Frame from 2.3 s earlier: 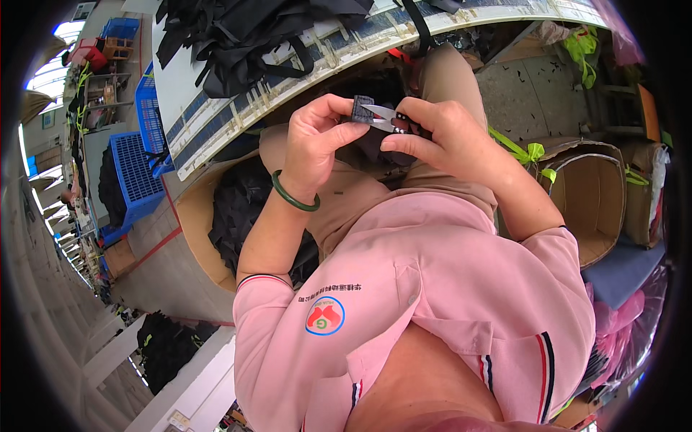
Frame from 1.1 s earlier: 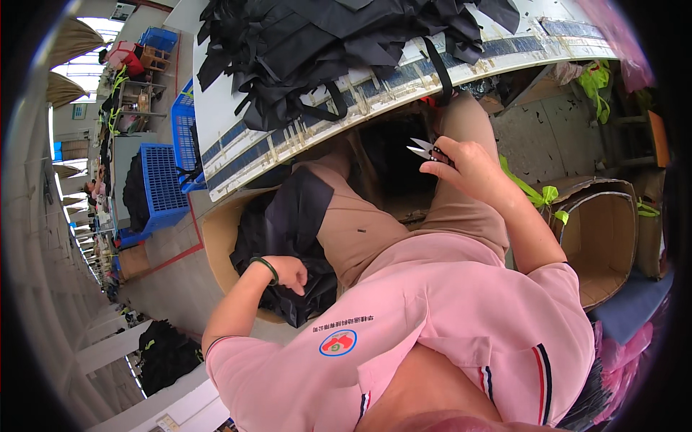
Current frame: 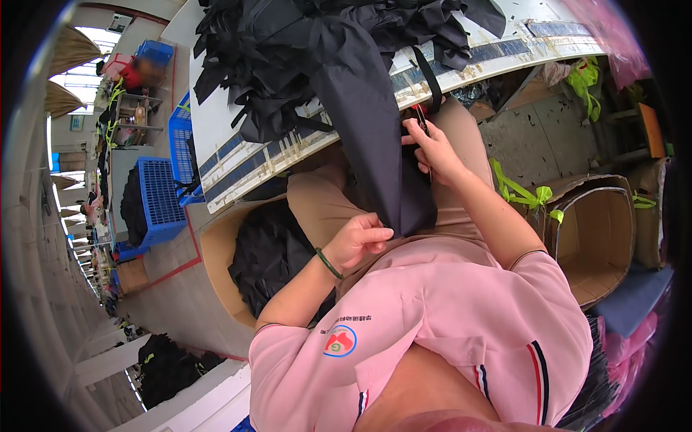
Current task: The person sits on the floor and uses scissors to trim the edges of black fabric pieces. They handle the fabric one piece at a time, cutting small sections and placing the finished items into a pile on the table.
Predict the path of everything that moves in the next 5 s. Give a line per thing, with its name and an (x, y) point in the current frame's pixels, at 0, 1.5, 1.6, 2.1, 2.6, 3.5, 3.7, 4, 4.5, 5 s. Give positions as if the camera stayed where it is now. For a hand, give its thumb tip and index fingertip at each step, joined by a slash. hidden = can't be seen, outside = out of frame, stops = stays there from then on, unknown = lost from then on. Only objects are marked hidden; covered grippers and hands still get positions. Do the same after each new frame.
thread snip scissors: (423, 124) (434, 162) (426, 165) (441, 159) (447, 156) (437, 158) (419, 168) (428, 154) (422, 141) (414, 136)
black fabric piece with strap: (368, 130) (344, 171) (349, 168) (379, 151) (377, 189) (369, 204) (384, 216) (401, 203) (394, 184) (392, 189)
left hand: (388, 231)/(386, 233) (315, 170)/(338, 146) (327, 171)/(340, 145) (292, 168)/(277, 154) (387, 195)/(375, 177) (355, 203)/(356, 189) (376, 192)/(390, 175) (386, 158)/(382, 136) (393, 185)/(387, 173) (383, 176)/(376, 167)
right hand: (410, 122)/(407, 128) (401, 181)/(408, 163) (393, 188)/(402, 171) (399, 175)/(415, 164) (398, 175)/(420, 170) (405, 190)/(407, 176) (390, 205)/(394, 198) (396, 174)/(400, 168) (391, 165)/(394, 157) (395, 159)/(387, 160)

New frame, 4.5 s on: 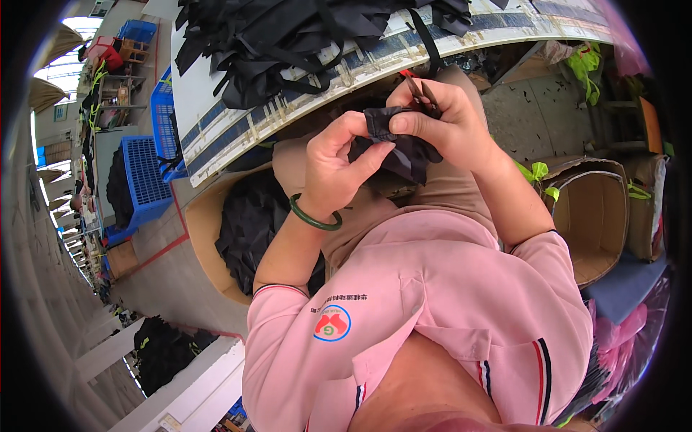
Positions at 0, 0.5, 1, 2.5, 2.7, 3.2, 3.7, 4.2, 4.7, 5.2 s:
thread snip scissors: (424, 99) (414, 94) (428, 81) (391, 128) (391, 130) (403, 124) (408, 137) (407, 140) (416, 154) (404, 169)
black fabric piece with strap: (391, 146) (390, 152) (392, 147) (374, 117) (375, 117) (379, 132) (386, 158) (398, 171) (394, 196) (389, 213)
left hand: (390, 147)/(384, 133) (379, 137)/(372, 127) (377, 145)/(374, 138) (371, 133)/(366, 125) (372, 136)/(368, 128) (380, 143)/(377, 132) (381, 159)/(383, 139) (388, 169)/(392, 151) (365, 180)/(377, 169) (366, 187)/(382, 183)
right hand: (389, 124)/(392, 116) (393, 118)/(383, 119) (391, 108)/(404, 100) (379, 144)/(407, 151) (380, 144)/(407, 152) (394, 141)/(418, 153) (403, 160)/(434, 151) (405, 162)/(433, 150) (417, 182)/(442, 164) (410, 195)/(432, 169)

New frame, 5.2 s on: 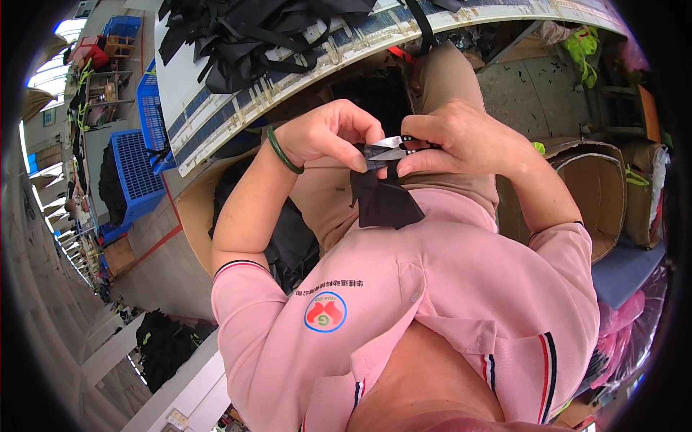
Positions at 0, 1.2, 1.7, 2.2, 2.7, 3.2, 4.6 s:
thread snip scissors: (398, 147) (394, 110) (400, 111) (397, 115) (420, 56) (340, 10) (424, 197)
black fabric piece with strap: (383, 194) (378, 105) (373, 115) (379, 110) (333, 141) hidden hidden
black fabric piece with strap: hidden hidden hidden hidden hidden outside (395, 123)
left hand: (357, 168)/(374, 162) (370, 115)/(374, 100) (372, 120)/(370, 108) (378, 122)/(379, 108) (309, 168)/(307, 160) (297, 212)/(294, 207) (307, 139)/(304, 99)
right hand: (404, 174)/(428, 147) (386, 137)/(422, 118) (393, 137)/(424, 124) (389, 134)/(424, 119) (414, 70)/(426, 61) (326, 20)/(346, 19) (412, 250)/(405, 234)

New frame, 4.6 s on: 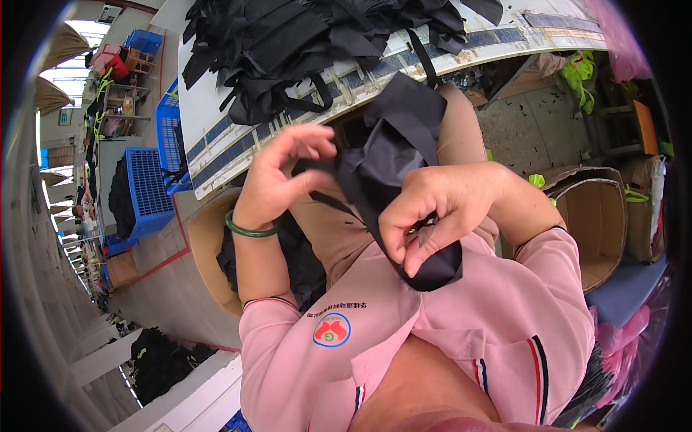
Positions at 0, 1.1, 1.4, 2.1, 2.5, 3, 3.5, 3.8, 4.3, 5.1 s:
thread snip scissors: (422, 224) (397, 98) (412, 96) (416, 115) (420, 114) (402, 134) (395, 149) (414, 114) (411, 103) (419, 91)
black fabric piece with strap: (398, 162) (324, 123) (336, 115) (365, 167) (371, 175) (366, 183) (368, 196) (386, 162) (379, 167) (367, 165)
left hand: (323, 174)/(322, 138) (309, 134)/(317, 113) (284, 123)/(283, 118) (362, 146)/(355, 134) (377, 159)/(367, 143) (362, 158)/(361, 144) (377, 142)/(388, 132) (368, 137)/(358, 115) (373, 147)/(366, 134) (371, 153)/(365, 146)
right hand: (411, 268)/(406, 255) (366, 123)/(377, 111) (380, 121)/(397, 122) (377, 140)/(384, 138) (381, 135)/(386, 132) (389, 152)/(394, 135) (370, 185)/(376, 169) (380, 134)/(388, 127) (380, 127)/(379, 124) (383, 117)/(400, 103)

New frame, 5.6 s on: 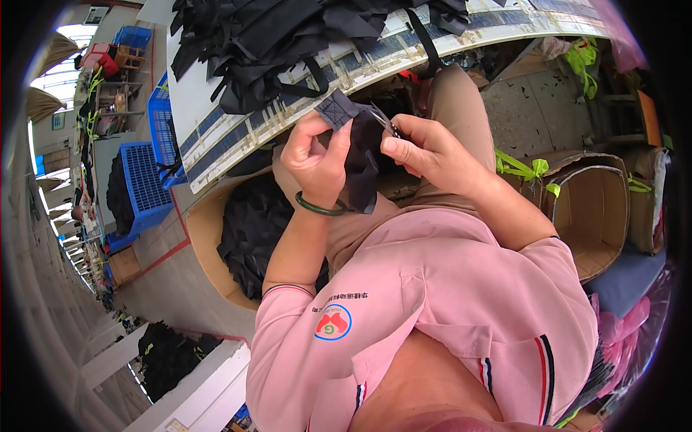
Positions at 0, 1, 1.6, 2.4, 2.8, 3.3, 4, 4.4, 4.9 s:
thread snip scissors: (389, 126) (384, 130) (382, 135) (393, 133) (403, 134) (407, 136) (403, 144) (402, 145) (409, 156)
black fabric piece with strap: (357, 146) (359, 120) (361, 118) (368, 138) (370, 138) (373, 142) (381, 168) (380, 169) (374, 190)
left hand: (348, 123)/(340, 120) (362, 133)/(355, 129) (364, 135)/(354, 129) (369, 140)/(363, 133) (371, 147)/(366, 140) (371, 149)/(366, 144) (377, 168)/(377, 154) (375, 169)/(374, 157) (362, 184)/(368, 174)
right hand: (380, 147)/(391, 149) (372, 153)/(389, 146) (369, 159)/(391, 146) (384, 156)/(406, 152) (397, 160)/(422, 151) (402, 162)/(425, 151) (401, 170)/(424, 152) (401, 171)/(424, 155) (413, 188)/(426, 164)

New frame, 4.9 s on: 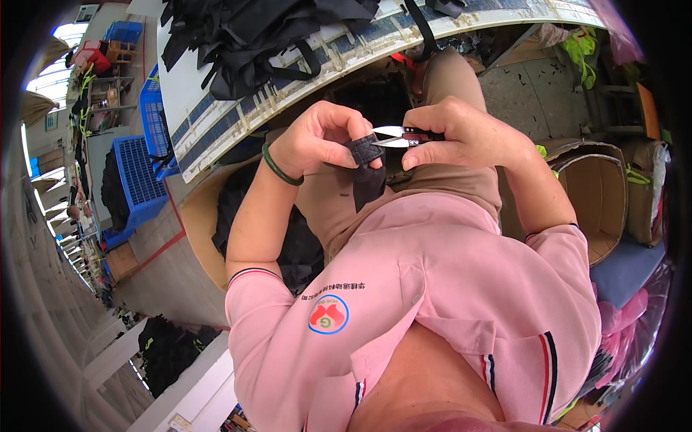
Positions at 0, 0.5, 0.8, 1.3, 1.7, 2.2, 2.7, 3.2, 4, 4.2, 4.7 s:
thread snip scissors: (403, 136) (394, 148) (392, 154) (407, 120) (392, 122) (397, 120) (400, 125) (400, 140) (403, 95) (402, 107) (433, 114)
black fabric piece with strap: (368, 171) (367, 183) (367, 186) (369, 166) (367, 122) (369, 128) (370, 128) (366, 132) hidden hidden hidden
left hand: (355, 165)/(361, 154) (359, 172)/(368, 163) (361, 175)/(376, 167) (371, 152)/(378, 141) (371, 125)/(369, 111) (375, 130)/(370, 119) (377, 131)/(374, 120) (373, 134)/(370, 122) (287, 240)/(284, 231) (282, 101)/(277, 89) (292, 26)/(285, 27)
right hand: (408, 168)/(422, 144) (402, 176)/(426, 150) (401, 180)/(425, 152) (405, 150)/(427, 130) (388, 148)/(411, 121) (395, 149)/(418, 127) (395, 144)/(425, 127) (401, 168)/(419, 141) (396, 109)/(410, 94) (392, 119)/(404, 103) (412, 112)/(416, 112)

